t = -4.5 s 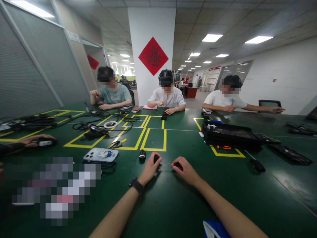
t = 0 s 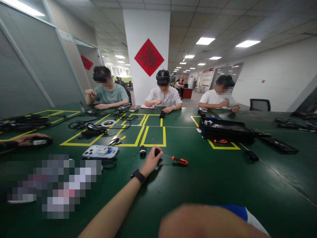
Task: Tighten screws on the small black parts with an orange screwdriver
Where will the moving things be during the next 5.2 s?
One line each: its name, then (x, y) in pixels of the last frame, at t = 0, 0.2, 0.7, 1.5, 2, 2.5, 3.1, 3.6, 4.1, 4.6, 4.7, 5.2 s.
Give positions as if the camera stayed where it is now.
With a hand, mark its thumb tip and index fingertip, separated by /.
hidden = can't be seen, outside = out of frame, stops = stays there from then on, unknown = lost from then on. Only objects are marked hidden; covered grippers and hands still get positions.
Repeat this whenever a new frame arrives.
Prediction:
orange and black screwdriver: (175, 159) (173, 156) stops
left hand: (162, 151)/(161, 151) (162, 150)/(161, 149) (162, 148)/(161, 148) (162, 149)/(162, 144) (162, 149)/(162, 148) stops

